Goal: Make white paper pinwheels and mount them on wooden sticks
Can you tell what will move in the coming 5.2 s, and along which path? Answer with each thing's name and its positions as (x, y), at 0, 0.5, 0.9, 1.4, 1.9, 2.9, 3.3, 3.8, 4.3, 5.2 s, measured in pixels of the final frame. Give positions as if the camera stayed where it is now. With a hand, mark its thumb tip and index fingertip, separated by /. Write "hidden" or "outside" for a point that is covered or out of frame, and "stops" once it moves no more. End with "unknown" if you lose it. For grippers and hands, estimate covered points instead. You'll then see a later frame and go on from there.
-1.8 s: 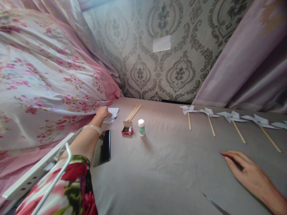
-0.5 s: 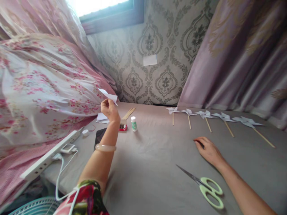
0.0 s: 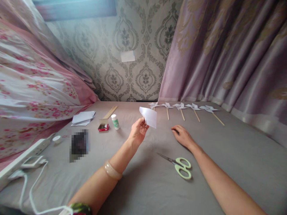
white paper square: (149, 117) (157, 125) (157, 127) (158, 127) (159, 125) (150, 123) (150, 122) (150, 120) (153, 110) (157, 116)
scissors with pale green handles: (176, 164) (176, 164) (176, 164) (176, 164) (176, 164) (178, 162) (178, 162) (179, 159) (174, 126) (169, 140)
left hand: (145, 118)/(143, 119) (152, 125)/(153, 124) (157, 129)/(156, 127) (154, 125)/(154, 127) (158, 127)/(157, 126) (155, 129)/(152, 128) (155, 127)/(151, 130) (155, 127)/(151, 129) (158, 116)/(155, 119) (161, 122)/(159, 125)
right hand: (173, 131)/(170, 130) (162, 126)/(161, 128) (161, 128)/(161, 130) (162, 129)/(163, 133) (164, 128)/(165, 132) (184, 160)/(183, 162) (183, 170)/(186, 171) (185, 170)/(193, 171) (166, 131)/(173, 136) (164, 143)/(172, 149)

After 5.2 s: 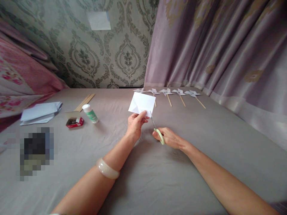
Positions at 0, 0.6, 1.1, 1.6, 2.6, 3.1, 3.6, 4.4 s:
left hand: (148, 111)/(145, 114) (149, 112)/(146, 115) (150, 113)/(147, 116) (150, 114)/(148, 117) (149, 113)/(146, 117) (152, 114)/(149, 117) (152, 115)/(149, 118) (150, 114)/(148, 117)

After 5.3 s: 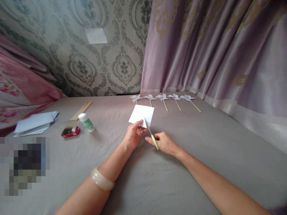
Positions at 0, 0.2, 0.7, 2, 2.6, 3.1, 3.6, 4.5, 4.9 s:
white paper square: (142, 115) (142, 115) (128, 111) (152, 116) (141, 109) (143, 109) (143, 109) (142, 109) (143, 111)
scissors with pale green handles: (151, 134) (152, 134) (152, 134) (170, 121) (155, 133) stops
left hand: (144, 121)/(143, 121) (145, 122)/(144, 122) (134, 117)/(131, 117) (157, 127)/(153, 125) (146, 117)/(143, 117) (148, 119)/(144, 118) (148, 119)/(145, 118) (147, 119)/(144, 117) (148, 120)/(146, 119)
right hand: (145, 141)/(157, 146) (146, 140)/(157, 146) (147, 143)/(158, 145) (159, 123)/(163, 130) (149, 137)/(160, 144) stops

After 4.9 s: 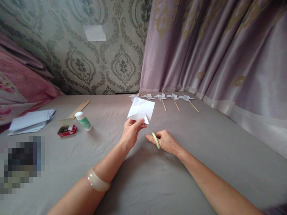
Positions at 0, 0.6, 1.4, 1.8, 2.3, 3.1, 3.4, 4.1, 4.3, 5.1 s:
white paper square: (141, 110) (142, 112) (142, 111) (142, 113) (143, 111) (146, 122) (150, 127) (152, 117) (154, 115) (141, 108)
scissors with pale green handles: (152, 133) (153, 132) (153, 132) (150, 135) (151, 134) (173, 116) (171, 118) (173, 117) (176, 116) (161, 124)
left hand: (146, 120)/(144, 119) (147, 120)/(145, 120) (147, 120)/(144, 119) (139, 117)/(137, 119) (141, 118)/(139, 119) (141, 123)/(141, 119) (145, 124)/(145, 121) (146, 120)/(146, 120) (152, 125)/(150, 124) (143, 118)/(141, 120)
right hand: (146, 138)/(158, 144) (146, 137)/(159, 143) (146, 138)/(158, 144) (145, 143)/(153, 148) (144, 144)/(151, 146) (161, 120)/(165, 125) (159, 124)/(165, 129) (162, 121)/(166, 125) (163, 120)/(168, 125) (154, 127)/(159, 136)

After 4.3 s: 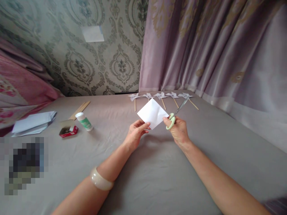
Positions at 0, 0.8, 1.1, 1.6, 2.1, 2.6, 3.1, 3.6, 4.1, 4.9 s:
white paper square: (153, 113) (140, 107) (139, 105) (141, 107) (142, 107) (142, 107) (142, 107) (141, 107) (147, 109) (146, 110)
scissors with pale green handles: (175, 114) (161, 123) (154, 132) (152, 132) (153, 133) (153, 132) (153, 132) (152, 132) (155, 130) (155, 129)
left hand: (151, 123)/(150, 123) (143, 117)/(141, 119) (142, 115)/(140, 116) (145, 117)/(143, 118) (146, 117)/(144, 118) (145, 117)/(144, 118) (145, 117)/(143, 118) (146, 117)/(144, 117) (150, 120)/(148, 120) (150, 120)/(148, 121)
right hand: (162, 118)/(168, 123) (154, 125)/(159, 134) (147, 136)/(158, 142) (147, 137)/(156, 145) (147, 137)/(156, 145) (146, 138)/(157, 145) (146, 137)/(157, 144) (145, 138)/(156, 145) (146, 136)/(156, 142) (147, 134)/(157, 142)

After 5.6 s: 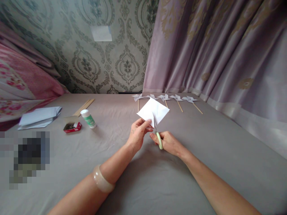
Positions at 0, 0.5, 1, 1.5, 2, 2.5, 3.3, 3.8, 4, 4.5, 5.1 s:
white paper square: (153, 112) (142, 108) (148, 113) (156, 122) (157, 124) (158, 117) (147, 109) stops
scissors with pale green handles: (157, 132) (158, 131) (176, 118) (178, 117) (175, 119) (178, 118) (165, 125) (156, 134) stops
left hand: (153, 121)/(151, 123) (142, 117)/(141, 118) (145, 122)/(146, 119) (148, 126)/(149, 127) (148, 125)/(148, 125) (152, 123)/(150, 124) (149, 119)/(147, 118) stops
right hand: (149, 137)/(158, 145) (152, 135)/(159, 145) (165, 119)/(164, 127) (167, 120)/(170, 125) (166, 126)/(172, 129) (165, 123)/(170, 125) (160, 125)/(161, 137) (149, 140)/(160, 147) stops

